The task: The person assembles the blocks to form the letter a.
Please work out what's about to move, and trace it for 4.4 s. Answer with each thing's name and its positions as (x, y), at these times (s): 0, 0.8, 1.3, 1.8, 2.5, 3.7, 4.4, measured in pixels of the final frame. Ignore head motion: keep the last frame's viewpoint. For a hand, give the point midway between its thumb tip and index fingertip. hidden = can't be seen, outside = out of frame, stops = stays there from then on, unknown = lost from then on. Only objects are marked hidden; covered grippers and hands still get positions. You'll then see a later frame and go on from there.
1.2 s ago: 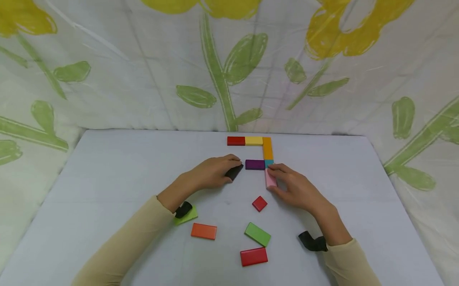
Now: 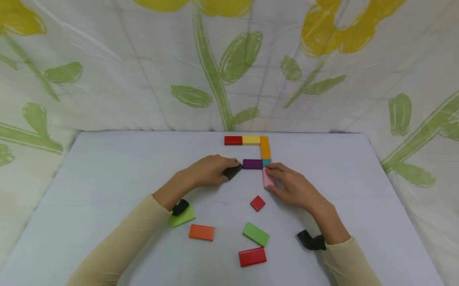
lime green rectangular block: (183, 217) (183, 217) (183, 217) (184, 219) (183, 219) (211, 194) (221, 190)
left hand: (231, 173) (214, 182) (189, 211) (191, 219) (180, 220) (207, 197) (219, 192)

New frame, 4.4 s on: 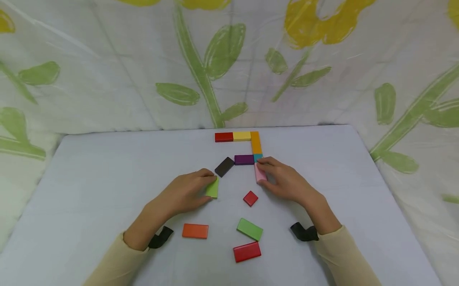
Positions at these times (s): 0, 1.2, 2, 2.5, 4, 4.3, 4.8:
left hand: (210, 190) (213, 188) (214, 189) (214, 188) (216, 210) (205, 223) (197, 234)

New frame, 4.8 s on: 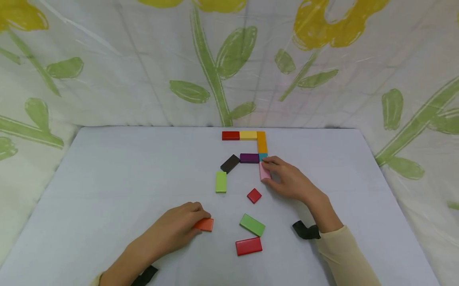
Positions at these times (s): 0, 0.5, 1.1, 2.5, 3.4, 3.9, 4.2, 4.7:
coral orange rectangular block: (203, 225) (222, 215) (234, 207) (234, 203) stops
left hand: (202, 226) (217, 216) (229, 209) (226, 205) (230, 203) (231, 201) (228, 201) (227, 205)

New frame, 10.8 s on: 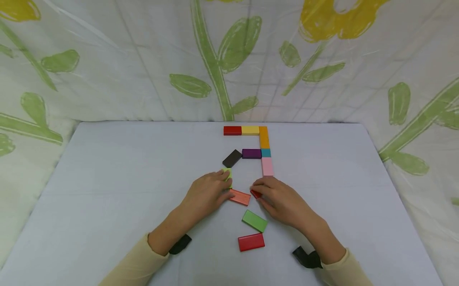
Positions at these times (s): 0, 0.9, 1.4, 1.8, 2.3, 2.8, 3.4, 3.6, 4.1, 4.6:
small red square block: (256, 192) (263, 185) (262, 185) (263, 185) (262, 185) (265, 181) stops
green rectangular block: (255, 221) (255, 221) (255, 221) (255, 221) (255, 221) (255, 221) (255, 220) (258, 215) (256, 199) (250, 196)
right hand: (252, 197) (258, 190) (258, 189) (260, 189) (259, 191) (248, 212) (247, 222) (250, 218) (249, 202) (244, 200)

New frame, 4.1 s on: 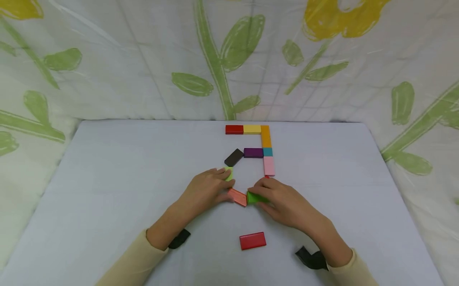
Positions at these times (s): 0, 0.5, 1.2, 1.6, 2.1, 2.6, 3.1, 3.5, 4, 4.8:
red rectangular block: (252, 241) (252, 241) (252, 241) (252, 241) (252, 241) (252, 241) (252, 241) (253, 242) (258, 240) (283, 193)
right hand: (251, 201) (245, 199) (249, 198) (248, 199) (255, 192) (252, 200) (253, 223) (244, 247) (252, 243) (279, 195)

